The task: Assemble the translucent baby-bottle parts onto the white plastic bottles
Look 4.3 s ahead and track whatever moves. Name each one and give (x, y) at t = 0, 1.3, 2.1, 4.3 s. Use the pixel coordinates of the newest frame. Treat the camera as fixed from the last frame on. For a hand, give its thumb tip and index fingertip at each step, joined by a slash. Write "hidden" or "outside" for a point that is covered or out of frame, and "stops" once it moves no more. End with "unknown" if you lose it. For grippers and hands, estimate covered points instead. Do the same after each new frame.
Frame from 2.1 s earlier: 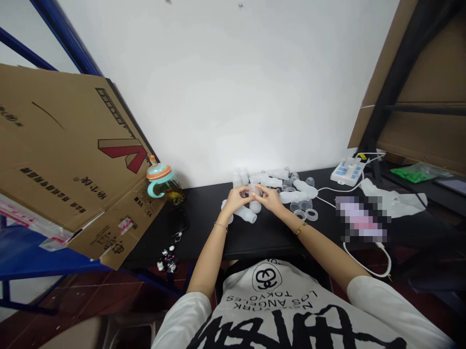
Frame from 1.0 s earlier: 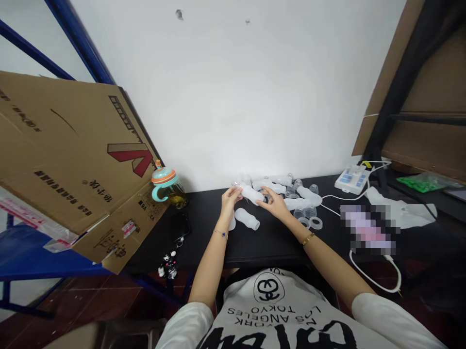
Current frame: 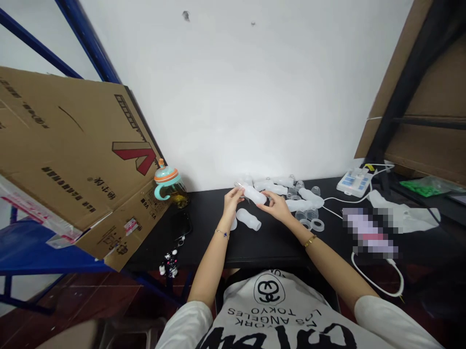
white baby bottle with clear cap: (253, 194) (229, 184) (214, 194) (217, 186)
left hand: (244, 189)/(245, 188) (228, 185)/(224, 182) (216, 189)/(209, 186) (222, 194)/(221, 195)

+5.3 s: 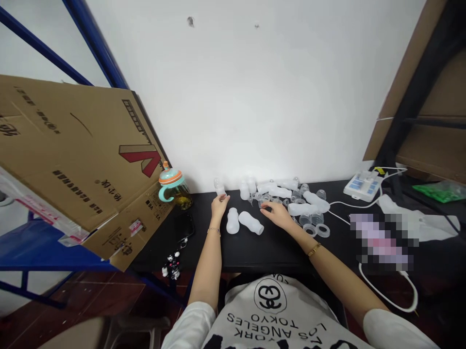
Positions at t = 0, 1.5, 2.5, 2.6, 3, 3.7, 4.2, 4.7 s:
white plastic baby bottle: (251, 223) (255, 214) (268, 195) (267, 195) (266, 197) (264, 197) stops
left hand: (230, 196)/(227, 195) (256, 217)/(257, 203) (269, 205)/(267, 198) (269, 205)/(267, 200) (269, 207)/(265, 204) (267, 206)/(259, 191) (268, 204)/(262, 193) (266, 204)/(261, 195)
right hand: (263, 210)/(261, 207) (259, 220)/(255, 206) (268, 201)/(267, 197) (267, 201)/(266, 199) (266, 202)/(264, 201) (267, 200)/(265, 198) (266, 205)/(266, 200) (264, 209)/(266, 202)

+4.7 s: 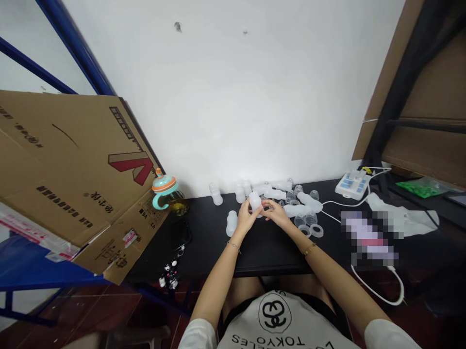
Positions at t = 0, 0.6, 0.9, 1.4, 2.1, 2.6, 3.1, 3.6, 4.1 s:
white plastic baby bottle: (256, 203) (246, 204) (242, 203) stops
left hand: (261, 207)/(255, 198) (251, 207)/(246, 200) (245, 207)/(238, 200) (221, 198)/(214, 193) (228, 201)/(229, 200) (260, 213)/(257, 221) (259, 213)/(256, 220) (260, 215)/(254, 201) (260, 215)/(257, 207)
right hand: (258, 212)/(260, 205) (263, 208)/(263, 205) (264, 208)/(263, 206) (264, 209)/(263, 207) (275, 199)/(272, 197) (271, 207)/(269, 208) (274, 210)/(270, 210) (262, 205)/(260, 203) (263, 206)/(261, 203)

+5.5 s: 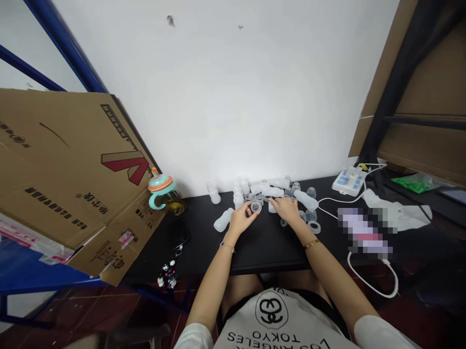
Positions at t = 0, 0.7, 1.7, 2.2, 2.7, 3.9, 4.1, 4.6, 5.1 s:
right hand: (270, 199)/(275, 204) (275, 203)/(268, 196) (266, 199)/(270, 201) (265, 199)/(268, 196) (262, 201)/(262, 197) (261, 202)/(261, 199) (262, 202)/(261, 199) (264, 199)/(264, 196) (262, 202)/(262, 199)

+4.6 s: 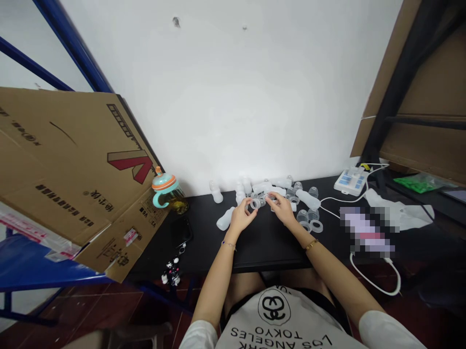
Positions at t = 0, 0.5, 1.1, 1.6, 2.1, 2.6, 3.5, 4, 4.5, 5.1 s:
clear silicone nipple: (269, 199) (269, 201) (268, 200) (268, 201) (266, 202) (263, 204) (260, 205) stops
right hand: (267, 198)/(267, 195) (265, 201)/(265, 198) (266, 200)/(265, 197) (266, 201)/(263, 198) (267, 202)/(263, 198) (265, 205)/(261, 200) (264, 207)/(259, 201) stops

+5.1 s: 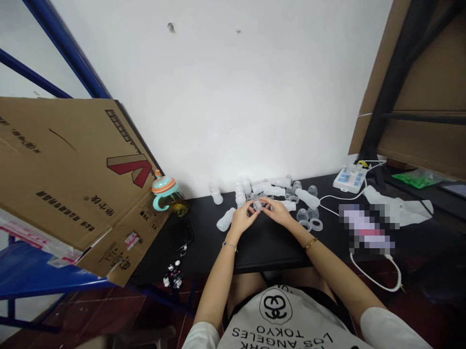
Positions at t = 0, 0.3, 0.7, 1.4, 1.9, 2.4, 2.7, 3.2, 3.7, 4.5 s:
right hand: (264, 209)/(257, 199) (263, 208)/(258, 200) (261, 208)/(259, 206) (260, 207)/(258, 205) (259, 209)/(257, 206) (261, 205)/(259, 202) (260, 206)/(259, 206) (260, 208)/(261, 209) (260, 209)/(258, 202) (262, 205)/(260, 201)

